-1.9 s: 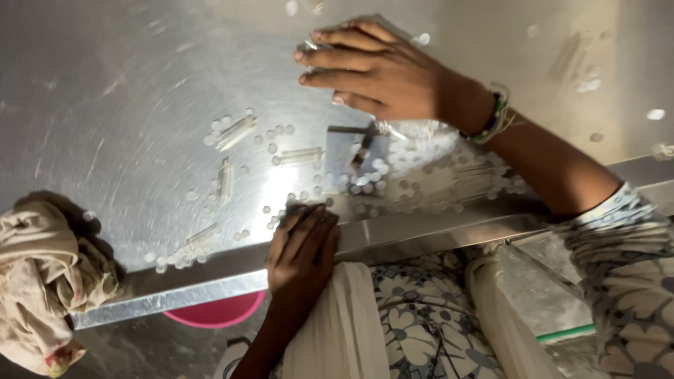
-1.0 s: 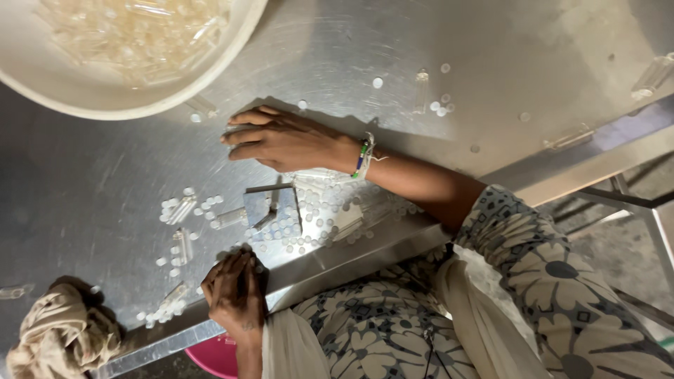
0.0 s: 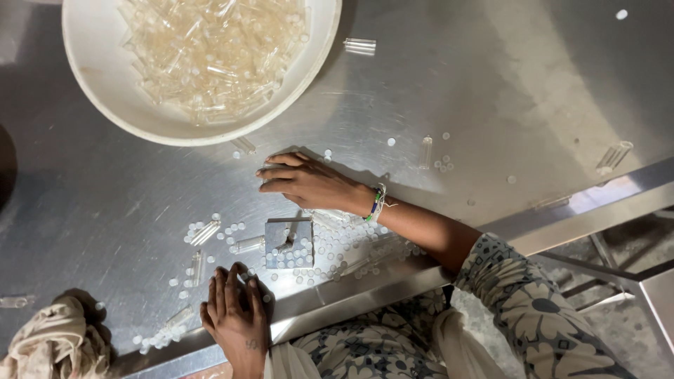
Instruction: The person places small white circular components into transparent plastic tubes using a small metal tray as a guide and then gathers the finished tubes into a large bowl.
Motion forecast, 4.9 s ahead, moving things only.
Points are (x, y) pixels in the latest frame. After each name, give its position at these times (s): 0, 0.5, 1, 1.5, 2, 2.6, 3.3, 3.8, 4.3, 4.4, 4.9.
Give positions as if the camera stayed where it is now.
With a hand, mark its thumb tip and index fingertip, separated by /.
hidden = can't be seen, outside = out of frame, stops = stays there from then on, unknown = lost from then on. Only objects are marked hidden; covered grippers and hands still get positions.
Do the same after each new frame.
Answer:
clear plastic tube: (14, 302) (14, 302) (14, 302) (14, 302) (69, 313) (269, 176) (368, 153) hidden hidden hidden hidden
loose pile of clear tubes and white caps: (345, 244) (345, 244) (345, 244) (345, 244) (345, 244) (345, 244) (345, 244) (345, 244) (345, 244) (345, 244) (351, 224)
left hand: (251, 284)/(232, 267) (244, 294)/(237, 278) (259, 309)/(252, 302) (252, 321)/(242, 321) (275, 309)/(267, 294) (217, 279)/(181, 274) (321, 259)/(313, 235) (262, 219)/(271, 215) (260, 229)/(271, 238) (254, 244)/(264, 248) (266, 248)/(267, 240)
right hand: (287, 195)/(263, 193) (288, 195)/(261, 193) (288, 200)/(259, 200) (102, 313)/(84, 311) (109, 304)/(91, 311) (311, 182)/(289, 181) (373, 181)/(338, 164) (375, 181)/(335, 155) (373, 210)/(362, 176) (426, 242)/(407, 198) (410, 271)/(376, 231)

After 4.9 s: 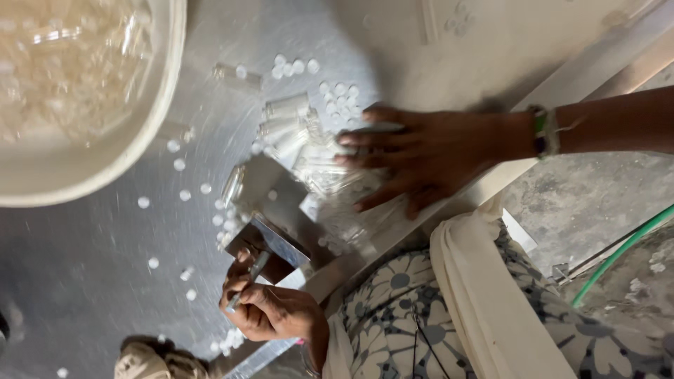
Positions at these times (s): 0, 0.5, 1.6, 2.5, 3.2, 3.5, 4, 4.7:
small square metal tray with upright pin: (268, 252) (294, 246) (296, 196) stops
loose pile of clear tubes and white caps: (329, 174) (284, 183) (247, 201) stops
bunch of clear plastic tubes with white inserts: hidden hidden hidden hidden (250, 162) (252, 167) (256, 163) (266, 158)
left hand: (250, 291)/(248, 277) (275, 281)/(268, 269) (276, 261)/(270, 245) (258, 261)/(248, 239) (277, 247)/(272, 232) (274, 248)/(268, 228) (276, 239)/(265, 226) (286, 236)/(273, 223)
right hand: (409, 224)/(351, 204) (287, 198)/(259, 181) (322, 203)/(290, 195) (272, 149)/(233, 163) (261, 162)/(248, 160) (260, 164)/(246, 163) (266, 158)/(247, 161) (276, 158)/(251, 157)

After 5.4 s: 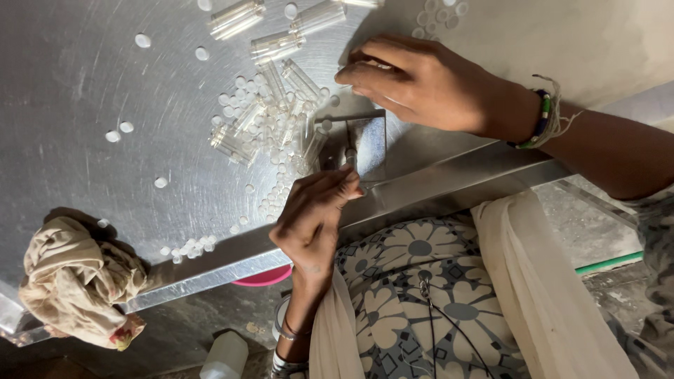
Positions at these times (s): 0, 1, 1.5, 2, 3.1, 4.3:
bunch of clear plastic tubes with white inserts: (371, 67) (348, 165) (355, 26) hidden hidden hidden
left hand: (343, 189)/(345, 177) (304, 198)/(310, 178) (327, 206)/(334, 193) (274, 217)/(261, 187) (297, 224)/(284, 204) (322, 234)/(328, 221)
right hand: (363, 98)/(345, 74) (365, 181)/(350, 175) (362, 30)/(344, 36) unknown

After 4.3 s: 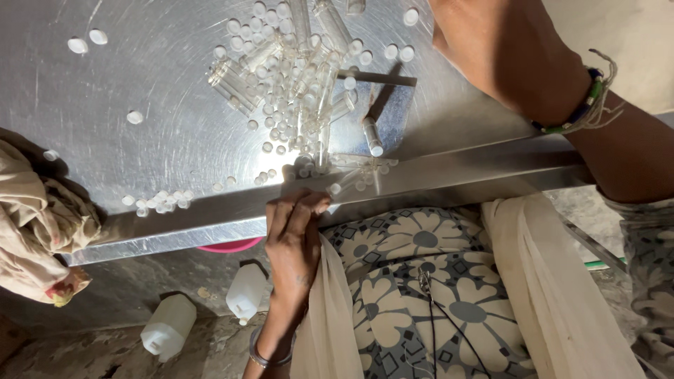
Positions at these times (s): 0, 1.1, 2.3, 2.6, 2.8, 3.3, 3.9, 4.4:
bunch of clear plastic tubes with white inserts: hidden (451, 152) outside (424, 87) (455, 170) (394, 168) (404, 12) (432, 103)
left hand: (308, 211)/(319, 199) (375, 184)/(374, 167) (356, 157)/(348, 135) (357, 181)/(368, 162) (361, 178)/(342, 158) (296, 161)/(291, 142) (322, 227)/(324, 201) (345, 160)/(347, 146)
right hand: (438, 22)/(443, 12) (417, 150)/(444, 129) outside (406, 96)/(374, 68) (413, 145)/(403, 141) (392, 162)/(363, 137) (426, 7)/(415, 3) (394, 118)/(395, 91)

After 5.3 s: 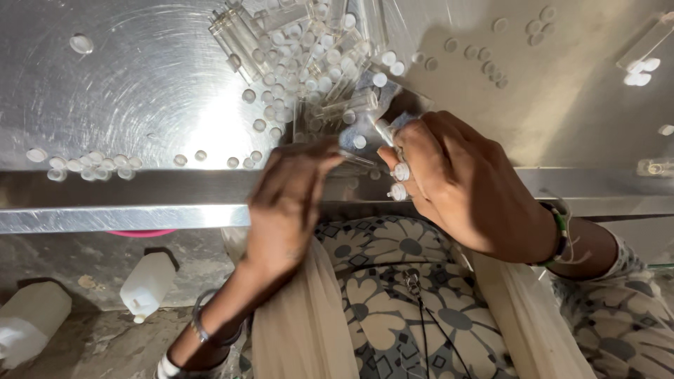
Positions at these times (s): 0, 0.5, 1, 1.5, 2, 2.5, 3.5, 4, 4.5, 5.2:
bunch of clear plastic tubes with white inserts: (400, 174) (538, 81) (383, 24) (499, 120) (516, 115) (406, 168) (437, 59) (452, 5) (466, 18) (453, 29)
left hand: (308, 168)/(331, 148) (306, 193)/(295, 159) (308, 212)/(322, 190) (328, 143)/(345, 130) (380, 163)/(399, 147) (345, 144)/(359, 133) (315, 220)/(296, 162) (298, 205)/(316, 185) (290, 153)/(306, 139) (388, 157)/(402, 141)
right hand: (394, 159)/(405, 141) (423, 113)/(434, 100) (391, 42)/(399, 7) (442, 110)/(476, 98) (467, 111)/(483, 93) (389, 161)/(397, 147) unknown

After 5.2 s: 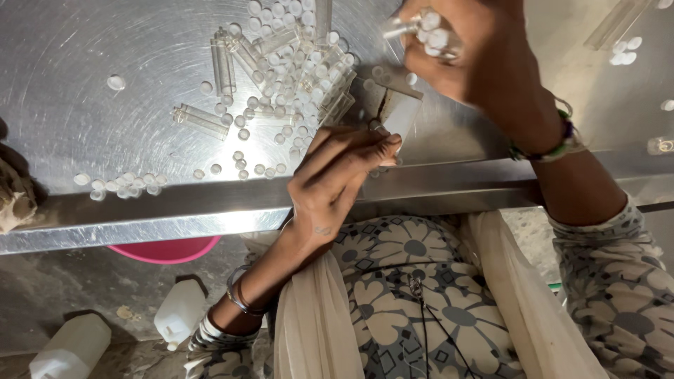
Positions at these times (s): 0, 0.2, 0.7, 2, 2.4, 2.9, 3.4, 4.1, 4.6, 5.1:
bunch of clear plastic tubes with white inserts: (432, 34) (488, 60) (395, 177) outside (452, 19) (487, 103) (399, 173) hidden hidden hidden
small white round cap: hidden hidden hidden (357, 148) (371, 161) hidden hidden hidden hidden hidden
left hand: (381, 160)/(391, 144) (392, 171)/(394, 157) (360, 150)/(374, 135) (372, 152)/(371, 118) (382, 153)/(389, 119) (367, 156)/(359, 121) (292, 206)/(270, 175) (304, 198)/(321, 174) (338, 161)/(336, 142) (371, 158)/(382, 145)
right hand: (410, 42)/(411, 23) (430, 79)/(453, 54) (403, 154)/(390, 135) (431, 13)/(442, 10) (437, 25)/outside (427, 119)/(438, 110) (393, 171)/(383, 148) (402, 81)/(392, 57) outside (428, 85)/(419, 63)

